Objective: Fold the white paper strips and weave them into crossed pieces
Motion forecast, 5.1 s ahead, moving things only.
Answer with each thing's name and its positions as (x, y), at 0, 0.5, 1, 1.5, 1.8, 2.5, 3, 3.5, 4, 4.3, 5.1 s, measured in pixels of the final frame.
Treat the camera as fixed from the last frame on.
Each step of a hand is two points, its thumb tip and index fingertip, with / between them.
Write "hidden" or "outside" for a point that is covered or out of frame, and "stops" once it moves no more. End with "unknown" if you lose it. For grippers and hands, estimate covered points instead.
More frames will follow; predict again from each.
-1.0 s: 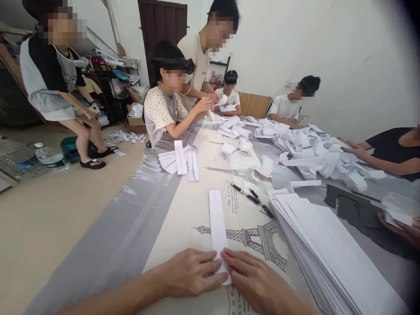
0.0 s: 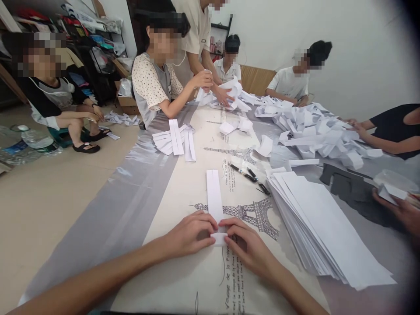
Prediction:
left hand: (216, 241)/(212, 241) (214, 240)/(213, 233) (214, 236)/(220, 234) (212, 246)/(219, 243) (209, 245)/(214, 244) (211, 251)/(214, 245) (209, 247)/(212, 243) (210, 239)/(214, 240) (209, 240)/(214, 238) (211, 242)/(213, 240) (212, 239)/(208, 237)
right hand: (229, 237)/(230, 245) (230, 238)/(228, 237) (231, 247)/(222, 247) (235, 252)/(220, 241) (237, 253)/(221, 244) (237, 256)/(223, 243) (236, 254)/(223, 244) (230, 242)/(221, 245) (230, 250)/(218, 243) (227, 246)/(217, 241) (217, 234)/(214, 242)

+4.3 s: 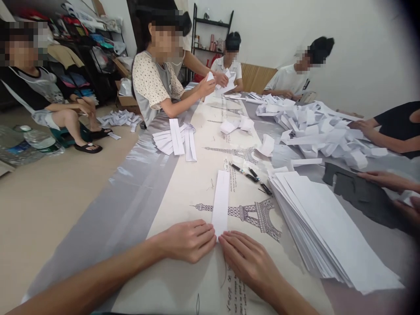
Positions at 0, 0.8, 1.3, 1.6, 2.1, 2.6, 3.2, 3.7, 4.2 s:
folded white paper strip with seam: (221, 203) (218, 200) stops
left hand: (212, 243)/(214, 241) (214, 240)/(210, 237) (210, 230)/(208, 230) (207, 232)/(207, 233) (208, 232)/(207, 233) (207, 233)/(204, 235) (205, 229)/(201, 232) (203, 226)/(199, 228) (202, 221)/(193, 227)
right hand: (228, 247)/(218, 242) (218, 235)/(215, 243) (221, 226)/(214, 232) (220, 229)/(215, 235) (222, 231)/(214, 233) (224, 235)/(214, 235) (227, 234)/(216, 233) (228, 227)/(216, 231) (230, 228)/(218, 230)

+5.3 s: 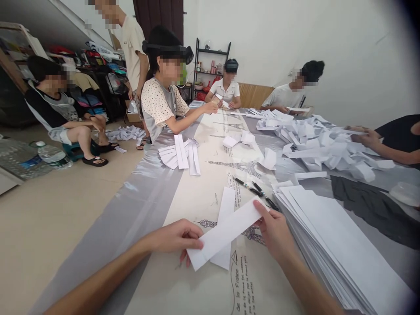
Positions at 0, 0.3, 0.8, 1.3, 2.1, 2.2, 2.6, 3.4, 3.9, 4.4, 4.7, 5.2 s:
folded white paper strip with seam: (226, 232) (224, 200) (216, 203) (219, 204) (223, 204) (222, 203) (225, 200) (222, 207) (218, 204) (166, 164) (200, 189) (200, 204)
left hand: (207, 245)/(202, 254) (194, 202)/(193, 211) (184, 194)/(180, 205) (184, 197)/(182, 214) (190, 203)/(182, 221) (190, 202)/(180, 220) (193, 206)/(185, 218) (189, 202)/(195, 204) (187, 204)/(185, 210) (179, 181)/(177, 178) (222, 223)/(222, 232) (177, 197)/(172, 210)
right hand: (256, 202)/(254, 214) (257, 188)/(255, 190) (251, 198)/(251, 214) (254, 198)/(253, 210) (260, 196)/(258, 207) (260, 197)/(258, 207) (262, 196)/(261, 208) (259, 197)/(257, 209) (258, 196)/(255, 210) (254, 197)/(245, 205) (221, 220)/(218, 229) (234, 210)/(236, 218)

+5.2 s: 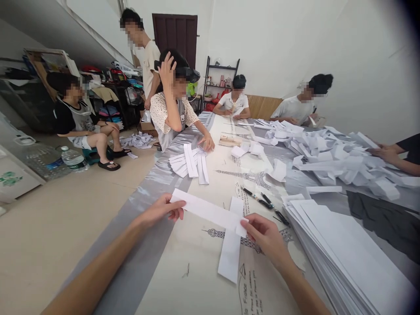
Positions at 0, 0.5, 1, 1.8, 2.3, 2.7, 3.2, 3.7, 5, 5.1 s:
folded white paper strip with seam: (209, 212) (186, 180) stops
plain white paper strip: (232, 240) (232, 240) (232, 240) (232, 240) (232, 240) (232, 240) (232, 240) (232, 240) (221, 225) (220, 225)
wide white paper sheet: (354, 256) (354, 256) (354, 256) (342, 232) (341, 232) (291, 241) (220, 253) (224, 251) (248, 234) (244, 234)
left hand: (187, 203)/(182, 216) (186, 195)/(188, 207) (202, 215)/(201, 223) (218, 273)/(227, 253) (217, 274)/(225, 254) (218, 273)/(227, 254) (214, 221)/(211, 230) (207, 214)/(205, 225) (216, 257)/(222, 236) (217, 257)/(224, 233)
right hand: (242, 220)/(244, 228) (255, 212)/(249, 217) (310, 225)/(315, 222) (325, 227)/(321, 221) (318, 225)/(317, 224) unknown

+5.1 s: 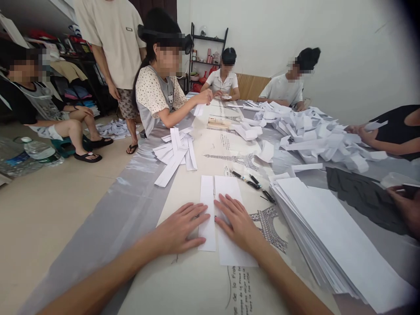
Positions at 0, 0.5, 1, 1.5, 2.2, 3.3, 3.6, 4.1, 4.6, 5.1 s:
plain white paper strip: (207, 212) (207, 211) (198, 207) (197, 202) (197, 207) stops
wide white paper sheet: (232, 218) (232, 219) (221, 232) (221, 236) (199, 235) (209, 212) (211, 208) (213, 209) (214, 205) (214, 205)
left hand: (206, 241)/(212, 218) (206, 240)/(215, 220) (202, 227)/(205, 219) (203, 228)/(208, 206) (185, 193)/(186, 198) (179, 214)/(188, 213) (184, 214)/(186, 216) (192, 207)/(200, 202) (204, 231)/(207, 204) (205, 229)/(207, 204)
right hand: (219, 218)/(214, 202) (228, 207)/(227, 194) (228, 210)/(227, 198) (220, 213)/(217, 206) (212, 222)/(203, 216) (246, 221)/(231, 223) (236, 218)/(233, 223) (236, 211)/(234, 211) (240, 203)/(239, 205) (239, 203)/(240, 207)

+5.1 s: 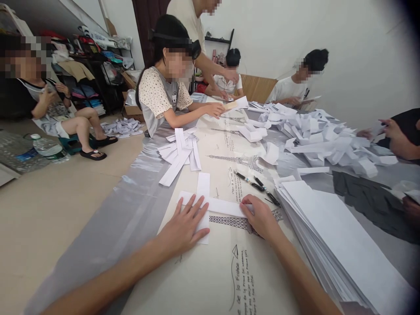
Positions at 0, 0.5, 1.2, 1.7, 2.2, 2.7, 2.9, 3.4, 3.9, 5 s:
plain white paper strip: (203, 207) (203, 207) (203, 207) (203, 207) (203, 214) (210, 227) (201, 211) stops
wide white paper sheet: (218, 206) (217, 206) (217, 206) (217, 206) (215, 207) (210, 219) (209, 212) (221, 221) (212, 230) (214, 246)
left hand: (208, 229)/(210, 205) (213, 234)/(216, 209) (210, 236)/(213, 207) (198, 230)/(201, 201) (196, 208)/(197, 207) (200, 217)/(195, 221) (201, 213)/(196, 217) (218, 220)/(212, 227) (191, 187)/(194, 193) (208, 236)/(193, 248)
right hand: (243, 204)/(244, 208) (245, 202)/(245, 207) (215, 228)/(214, 203) (221, 229)/(219, 205) (225, 220)/(216, 209) (225, 216)/(216, 212) (229, 210)/(225, 198) (223, 213)/(223, 225) (213, 224)/(215, 232) (215, 238)/(225, 253)

